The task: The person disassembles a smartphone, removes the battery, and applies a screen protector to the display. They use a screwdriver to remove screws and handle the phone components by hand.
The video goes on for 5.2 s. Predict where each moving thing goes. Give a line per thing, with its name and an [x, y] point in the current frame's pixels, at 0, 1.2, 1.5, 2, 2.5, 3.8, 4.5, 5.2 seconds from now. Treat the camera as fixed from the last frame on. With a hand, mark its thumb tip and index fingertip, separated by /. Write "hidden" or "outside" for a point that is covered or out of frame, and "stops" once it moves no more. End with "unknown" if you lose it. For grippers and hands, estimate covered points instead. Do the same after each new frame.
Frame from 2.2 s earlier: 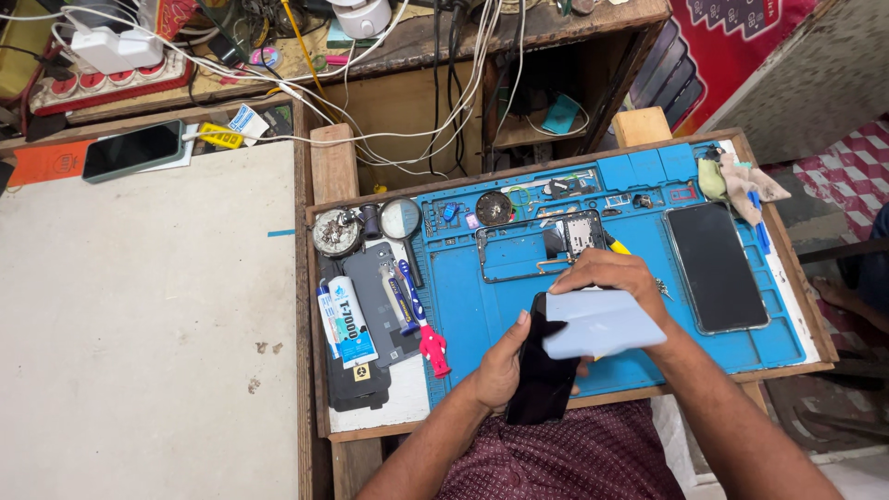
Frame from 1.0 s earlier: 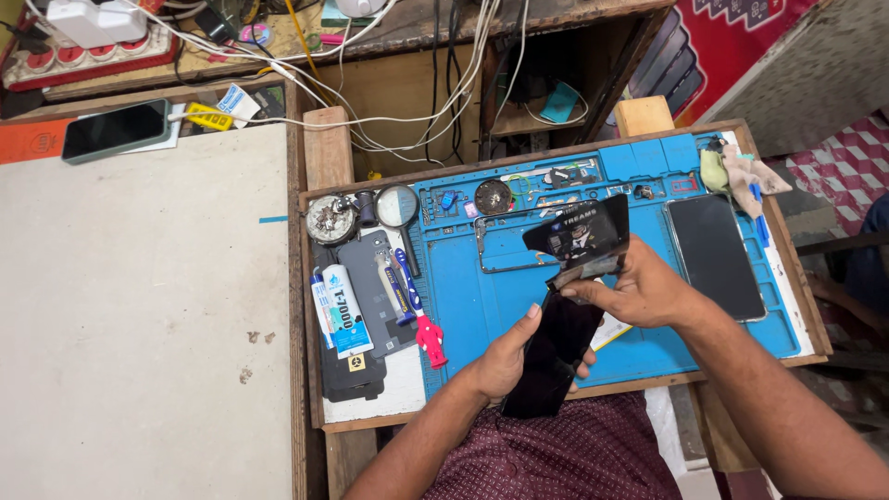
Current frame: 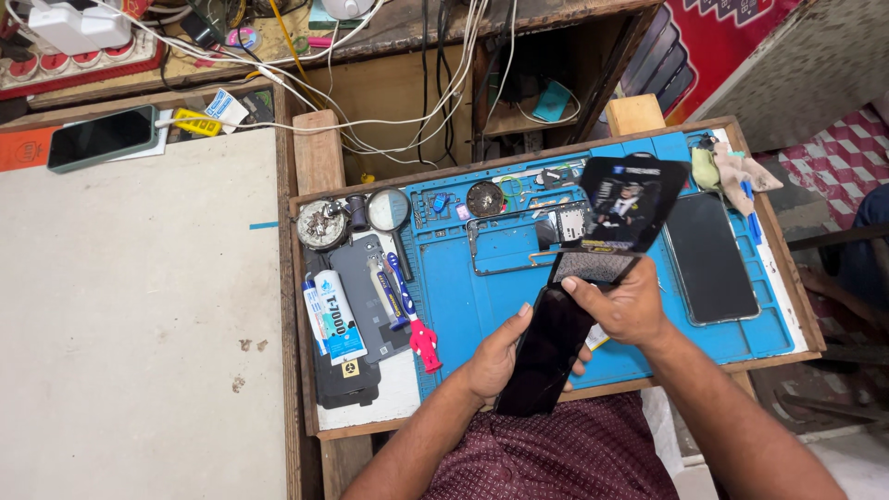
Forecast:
black printed card with pale blue back: [618, 219] [597, 383] [602, 400] [622, 392] [618, 368] [635, 301] [600, 302] [621, 287]
left hand: [522, 302]/[581, 325] [517, 307]/[559, 310] [517, 314]/[559, 318] [519, 316]/[571, 336] [523, 315]/[575, 339] [521, 313]/[582, 336] [528, 315]/[586, 347] [527, 310]/[584, 337]
right hand: [571, 278]/[567, 270] [561, 325]/[570, 299] [566, 338]/[576, 309] [571, 340]/[576, 305] [564, 324]/[568, 297] [572, 308]/[571, 293] [565, 306]/[569, 300] [572, 306]/[570, 287]

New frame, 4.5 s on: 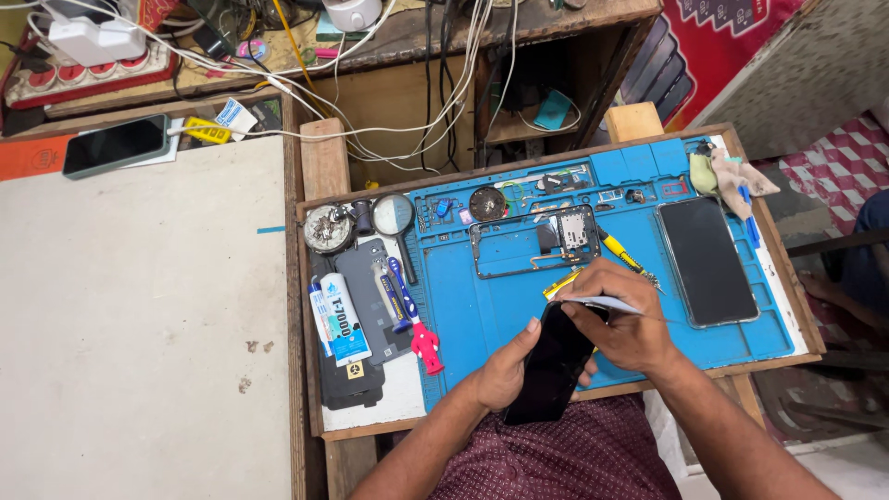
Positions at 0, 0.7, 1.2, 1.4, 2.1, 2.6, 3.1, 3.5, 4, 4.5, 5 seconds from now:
black printed card with pale blue back: [600, 303] [620, 288] [617, 265] [616, 297] [614, 323] [618, 326] [594, 313] [605, 301] [550, 210] [566, 225] [552, 253]
left hand: [530, 316]/[588, 348] [529, 312]/[586, 338] [528, 309]/[585, 337] [529, 309]/[585, 339] [530, 309]/[588, 343] [532, 310]/[589, 343] [532, 311]/[589, 339] [533, 308]/[589, 336] [527, 305]/[584, 330] [533, 309]/[587, 336] [536, 314]/[587, 347]
right hand: [566, 306]/[569, 301] [573, 307]/[570, 288] [575, 300]/[576, 282] [574, 310]/[572, 286] [564, 319]/[568, 293] [565, 307]/[567, 291] [576, 317]/[561, 290] [572, 303]/[563, 285] [571, 287]/[565, 265] [572, 300]/[570, 278] [573, 304]/[570, 285]

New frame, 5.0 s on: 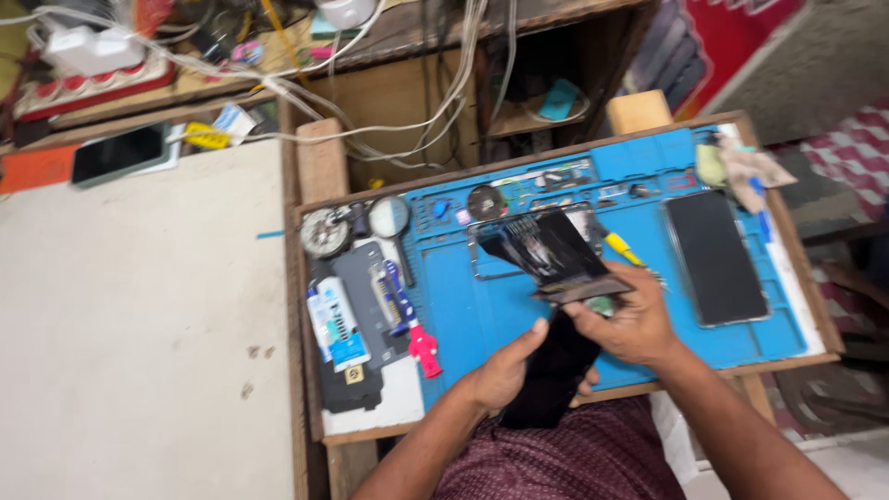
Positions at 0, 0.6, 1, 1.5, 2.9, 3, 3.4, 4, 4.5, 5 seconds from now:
black smartphone display: [554, 369] [496, 328] [448, 326] [439, 323] [476, 338] [477, 339] [487, 340] [505, 344] stops
black printed card with pale blue back: [550, 256] [412, 199] [350, 219] [352, 220] [398, 223] [397, 224] [410, 220] [440, 221] [447, 220] [451, 230]
small thin metal blade: hidden hidden hidden hidden [541, 210] [546, 210] [557, 208] [490, 277] stops
left hand: [536, 317]/[589, 349] [453, 282]/[528, 280] [396, 290]/[472, 268] [389, 289]/[461, 265] [429, 295]/[499, 281] [429, 295]/[500, 282] [438, 294]/[515, 284] [462, 296]/[522, 294] [464, 297]/[529, 302] [465, 298]/[532, 307]
right hand: [572, 307]/[569, 288] [684, 285]/[703, 230] [714, 281]/[777, 228] [569, 266]/[581, 192] [554, 217]/[550, 204] [554, 217]/[549, 202] [566, 204]/[564, 195] [505, 272]/[498, 257] [503, 271]/[504, 262] [501, 272]/[503, 264]

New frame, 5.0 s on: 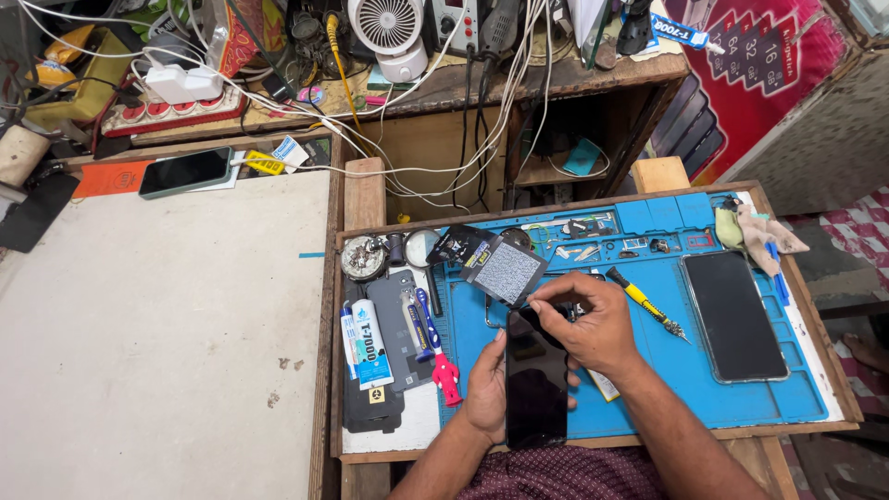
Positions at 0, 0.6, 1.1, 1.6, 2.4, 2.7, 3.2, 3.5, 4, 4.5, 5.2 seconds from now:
black smartphone display: [536, 379] [540, 388] [550, 401] [551, 403] [553, 404] [548, 399] [549, 388] [543, 381] [544, 373] stops
black printed card with pale blue back: [489, 262] [500, 272] [507, 286] [520, 281] [525, 276] [525, 274] [522, 280] [509, 275] [512, 281] [502, 274] [505, 285]
small thin metal blade: [528, 307] [537, 315] [547, 334] [554, 335] [559, 339] hidden hidden hidden hidden hidden hidden
left hand: [497, 329]/[562, 343] [506, 338]/[573, 359] [520, 352]/[587, 379] [521, 351]/[588, 376] [522, 353]/[588, 378] [522, 353]/[571, 364] [518, 346]/[576, 356] [510, 346]/[538, 336] [513, 346]/[560, 344] [511, 336]/[560, 335] [514, 335]/[563, 336]
right hand: [535, 306]/[538, 298] [543, 312]/[550, 306] [552, 334]/[560, 329] [560, 337]/[567, 330] [563, 346]/[574, 341] [557, 350]/[573, 349] [561, 335]/[575, 330] [561, 329]/[575, 326] [559, 324]/[570, 322] [558, 318]/[571, 315] [559, 319]/[573, 313]

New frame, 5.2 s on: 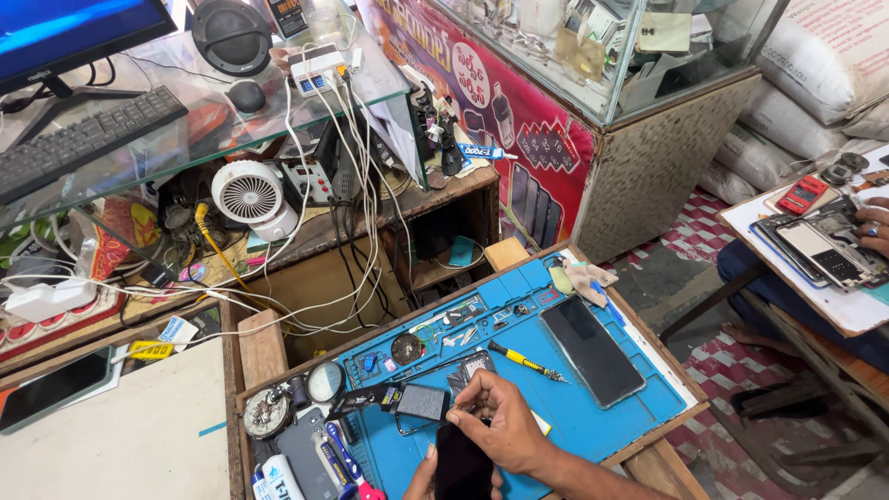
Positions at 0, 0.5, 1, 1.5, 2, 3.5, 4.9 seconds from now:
black smartphone display: [464, 469] [468, 489] [459, 495] [459, 496] [459, 499] outside [480, 490]
small thin metal blade: hidden hidden [461, 432] [470, 452] [472, 459] [458, 442] hidden
left hand: [429, 445]/[475, 428] [435, 449]/[488, 457] [434, 453]/[491, 463] [440, 472]/[495, 477] [442, 480]/[496, 478] [436, 464]/[493, 473] [448, 461]/[500, 470]
right hand: [451, 416]/[462, 406] [461, 418]/[468, 407] [472, 435]/[467, 423] [481, 453]/[479, 449] [481, 460]/[483, 458] [469, 442]/[465, 428] [475, 431]/[478, 425]

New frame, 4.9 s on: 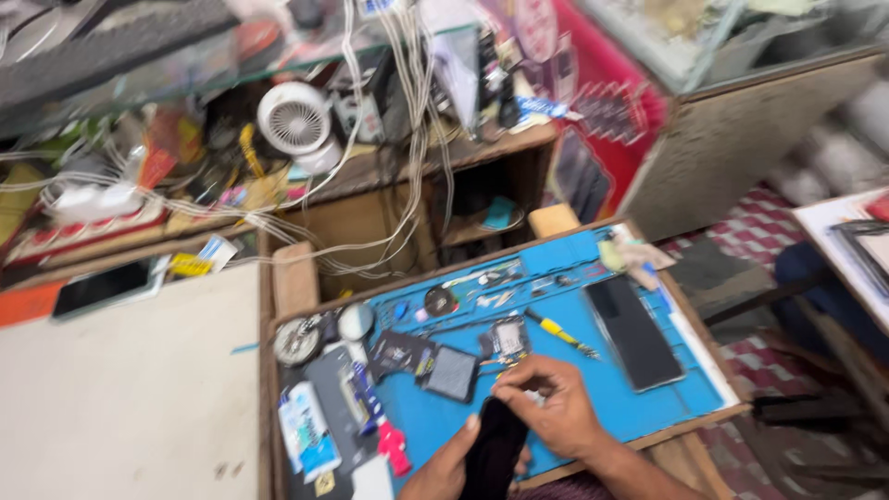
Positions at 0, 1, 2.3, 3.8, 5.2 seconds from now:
black smartphone display: [495, 450] [504, 433] [501, 427] [491, 463] [518, 448]
left hand: [467, 418]/[516, 435] [492, 441]/[510, 407] [487, 427]/[510, 410] [471, 419]/[518, 457] [549, 493]/[504, 405]
right hand: [501, 394]/[505, 389] [532, 424]/[530, 416] [524, 416]/[520, 405] [515, 417]/[502, 402] [531, 423]/[525, 411]

